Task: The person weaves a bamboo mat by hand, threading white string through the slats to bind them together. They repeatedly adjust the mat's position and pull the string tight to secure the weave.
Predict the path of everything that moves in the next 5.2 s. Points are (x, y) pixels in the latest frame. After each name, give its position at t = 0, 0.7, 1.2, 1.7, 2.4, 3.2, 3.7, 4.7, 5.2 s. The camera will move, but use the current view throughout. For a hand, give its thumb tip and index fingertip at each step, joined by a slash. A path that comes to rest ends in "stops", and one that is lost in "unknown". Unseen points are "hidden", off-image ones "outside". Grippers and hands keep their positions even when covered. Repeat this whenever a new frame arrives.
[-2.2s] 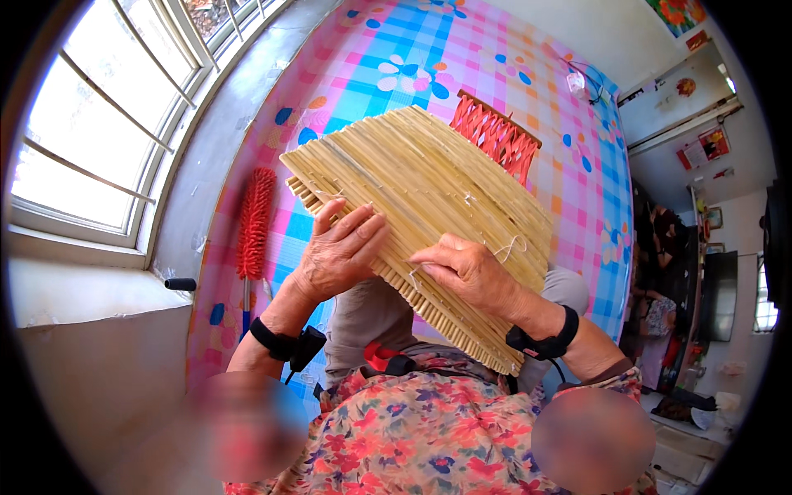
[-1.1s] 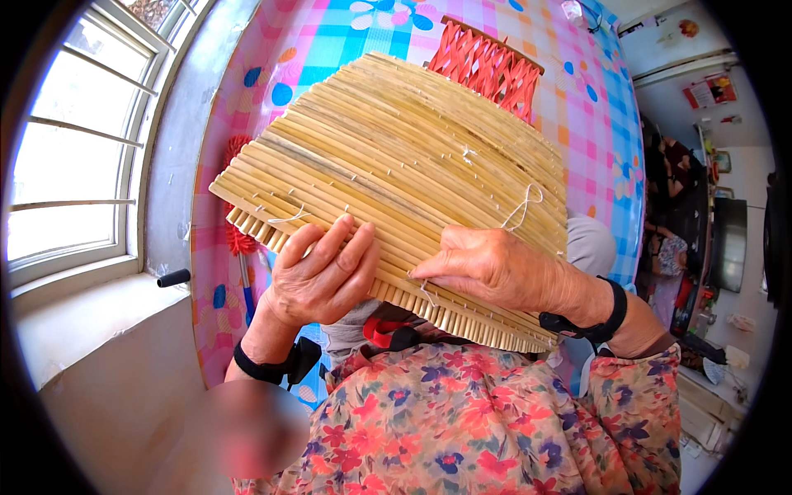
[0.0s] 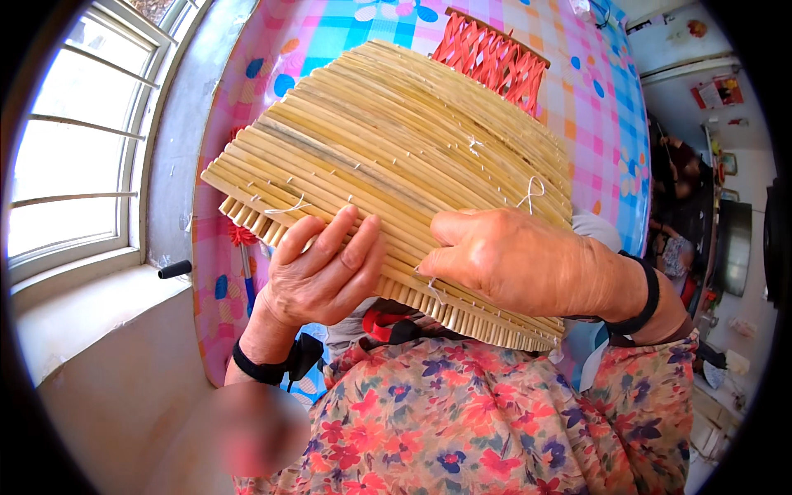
bamboo slat mat: (398, 179) (427, 202) (421, 199) (408, 247) (392, 244) (397, 238) (414, 210) (428, 194) (515, 195)
white string with needle: (427, 282) (506, 214) (516, 199) (498, 267) (445, 266) (432, 255) (424, 201) (498, 180) (638, 292)
left hand: (366, 262)/(375, 243) (501, 209)/(480, 156) (493, 197)/(466, 148) (474, 255)/(449, 209) (456, 262)/(433, 231) (454, 246)/(444, 209) (428, 190)/(413, 156) (490, 174)/(466, 134) (649, 182)/(663, 145)
right hand: (455, 276)/(442, 271) (545, 179)/(529, 168) (550, 160)/(532, 150) (552, 202)/(530, 201) (530, 217)/(503, 221) (498, 215)/(481, 209) (464, 167)/(454, 162) (546, 155)/(538, 130) (639, 229)/(634, 195)

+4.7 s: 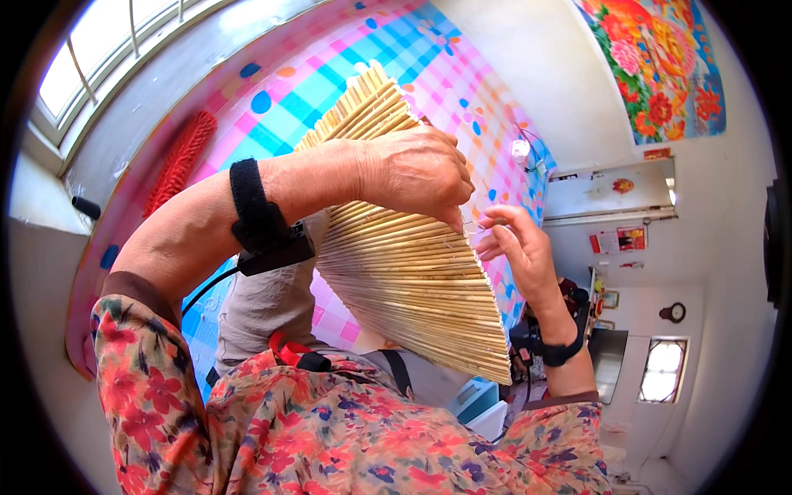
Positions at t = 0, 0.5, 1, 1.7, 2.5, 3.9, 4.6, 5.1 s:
bamboo slat mat: (396, 235) (467, 251) (487, 256) (494, 256) (491, 244) (469, 217) (457, 226) (451, 224)
white string with needle: (476, 229) (559, 299) (559, 299) (552, 311) (554, 304) (530, 265) (518, 275) (510, 269)
left hand: (451, 233)/(442, 202) (559, 253)/(572, 233) (468, 316)/(515, 303) (474, 322)/(519, 311) (475, 318)/(526, 298) (491, 260)/(487, 258) (474, 275)/(469, 273) (469, 269)/(464, 262)
right hand: (488, 233)/(484, 218) (545, 286)/(542, 269) (539, 320)/(535, 296) (530, 332)/(531, 303) (526, 330)/(529, 297) (502, 297)/(510, 265) (496, 301)/(499, 265) (496, 299)/(498, 263)

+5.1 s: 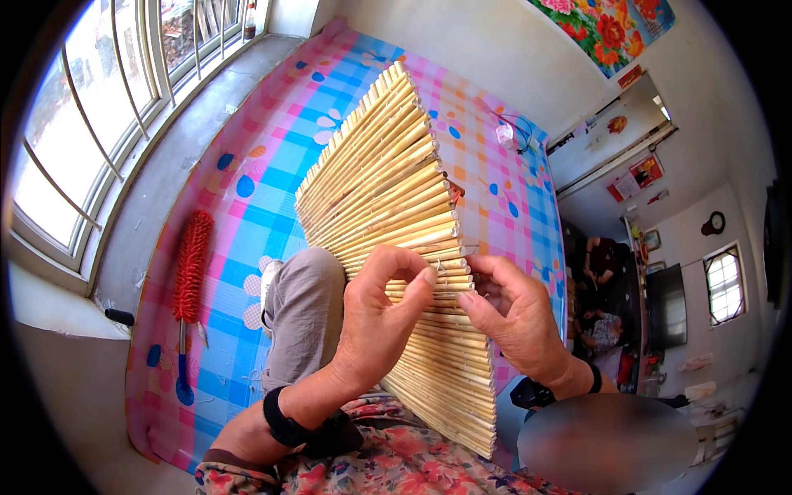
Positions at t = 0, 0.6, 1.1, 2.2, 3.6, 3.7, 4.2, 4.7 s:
bamboo slat mat: (390, 243) (388, 243) (383, 243) (378, 245) (359, 262) (369, 262) (398, 221) (489, 265)
white string with needle: (438, 267) (433, 265) (438, 268) (420, 269) (369, 236) (382, 240) (524, 326) (524, 326)
left hand: (428, 277)/(421, 272) (419, 273)/(417, 273) (422, 284)/(415, 279) (395, 282)/(400, 278) (361, 244)/(359, 225) (376, 248)/(377, 227) (396, 235)/(382, 184) (519, 319)/(524, 242)
right hand: (459, 297)/(456, 261) (452, 297)/(451, 260) (452, 294)/(449, 256) (440, 295)/(438, 259) (366, 232)/(373, 237) (376, 224)/(380, 227) (476, 267)/(463, 231) (542, 382)/(548, 324)

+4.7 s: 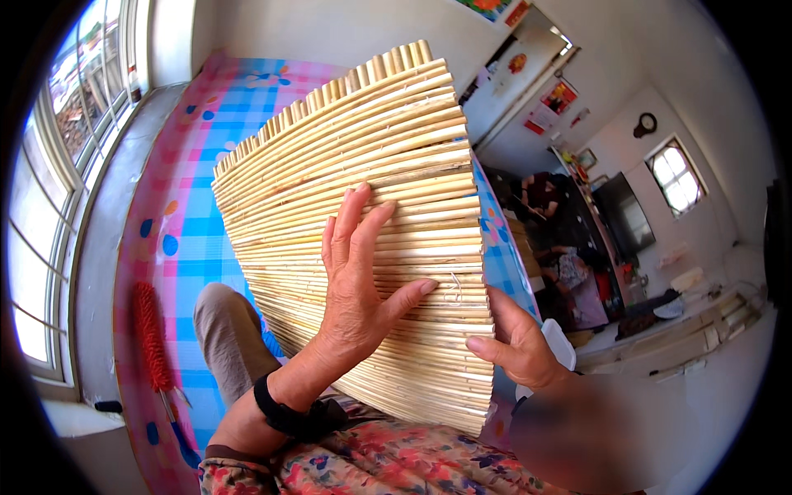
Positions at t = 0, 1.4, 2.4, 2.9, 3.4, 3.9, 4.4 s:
bamboo slat mat: (365, 241) (399, 236) (406, 234) (401, 240) (405, 244) (372, 272) (368, 266)
white string with needle: (454, 287) (454, 287) (441, 272) (413, 268) (395, 252) (350, 270) (309, 243)
left hand: (422, 283)/(388, 206) (431, 262)/(420, 204) (407, 195)/(457, 164) (413, 218)/(448, 208) (412, 232)/(437, 208) (347, 222)/(354, 197) (340, 208)/(351, 193)
right hand: (468, 340)/(457, 278) (480, 253)/(464, 268) (470, 261)/(464, 273) (454, 267)/(444, 272) (442, 258)/(431, 258) (424, 250)/(415, 240) (373, 249)/(360, 239)

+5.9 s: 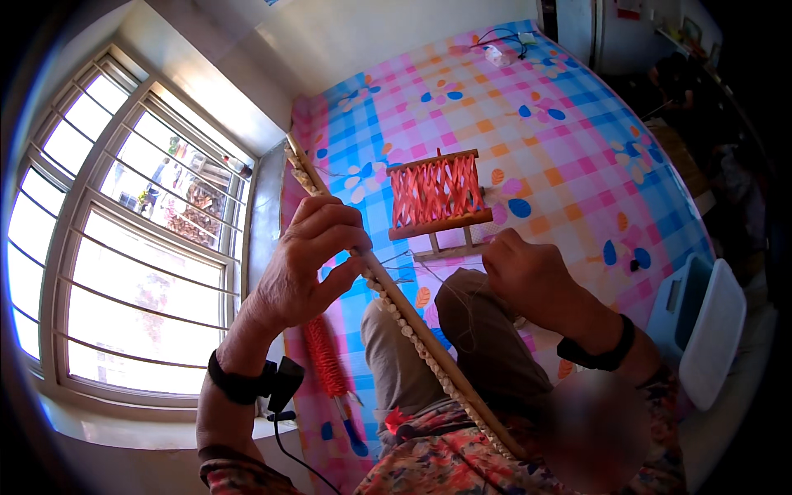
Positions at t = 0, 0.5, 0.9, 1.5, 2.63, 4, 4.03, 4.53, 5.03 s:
white string with needle: (445, 275) (457, 263) (428, 271) (436, 269) (435, 272) (481, 213) (482, 218) (492, 235) (537, 234)
left hand: (356, 261)/(361, 246) (370, 252)/(372, 240) (375, 250)/(378, 238) (368, 284)/(373, 248) (365, 290)/(373, 249) (408, 263)/(413, 227) (407, 264)/(411, 227) (409, 272)/(407, 239) (410, 246)/(420, 220)
right hand: (496, 266)/(496, 260) (497, 253)/(495, 254) (483, 237)/(484, 250) (471, 232)/(466, 247) (453, 268)/(449, 275) (547, 145)/(539, 162) (543, 142)/(535, 160) (523, 165)/(518, 186) (553, 208)/(553, 212)

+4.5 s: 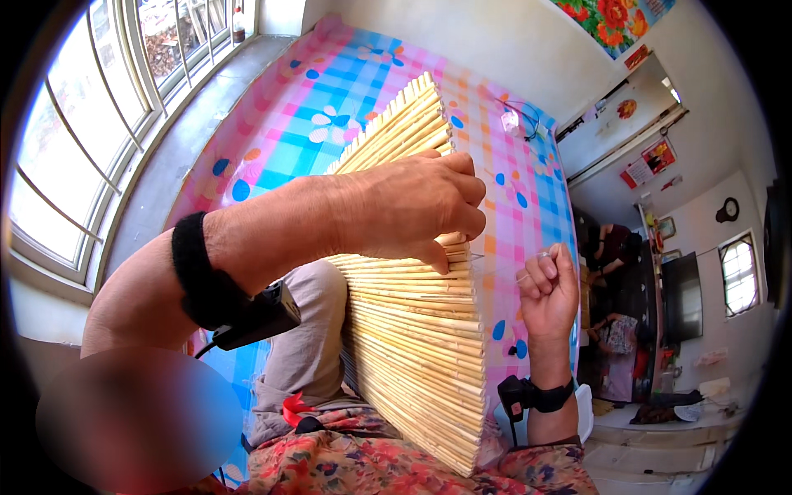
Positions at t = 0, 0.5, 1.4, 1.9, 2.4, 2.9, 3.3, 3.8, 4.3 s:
bamboo slat mat: (402, 278) (408, 283) (400, 277) (398, 261) (403, 248) (406, 246) (403, 250) (404, 263) (403, 254)
white string with needle: (501, 275) (511, 292) (501, 268) (493, 250) (502, 239) (495, 223) (486, 228) (509, 258) (509, 251)
left hand: (442, 267)/(463, 237) (458, 244)/(477, 227) (458, 206)/(477, 203) (409, 275)/(423, 236) (430, 296)/(441, 243) (437, 304)/(450, 251) (443, 307)/(452, 250) (444, 351)/(445, 282) (450, 352)/(447, 282)
right hand: (566, 246)/(553, 257) (539, 282)/(533, 284) (457, 265)/(451, 246) (496, 261)/(488, 263) (542, 227)/(524, 233) (522, 213)/(504, 229) (515, 207)/(498, 227) (541, 245)/(525, 251) (526, 251)/(524, 238)

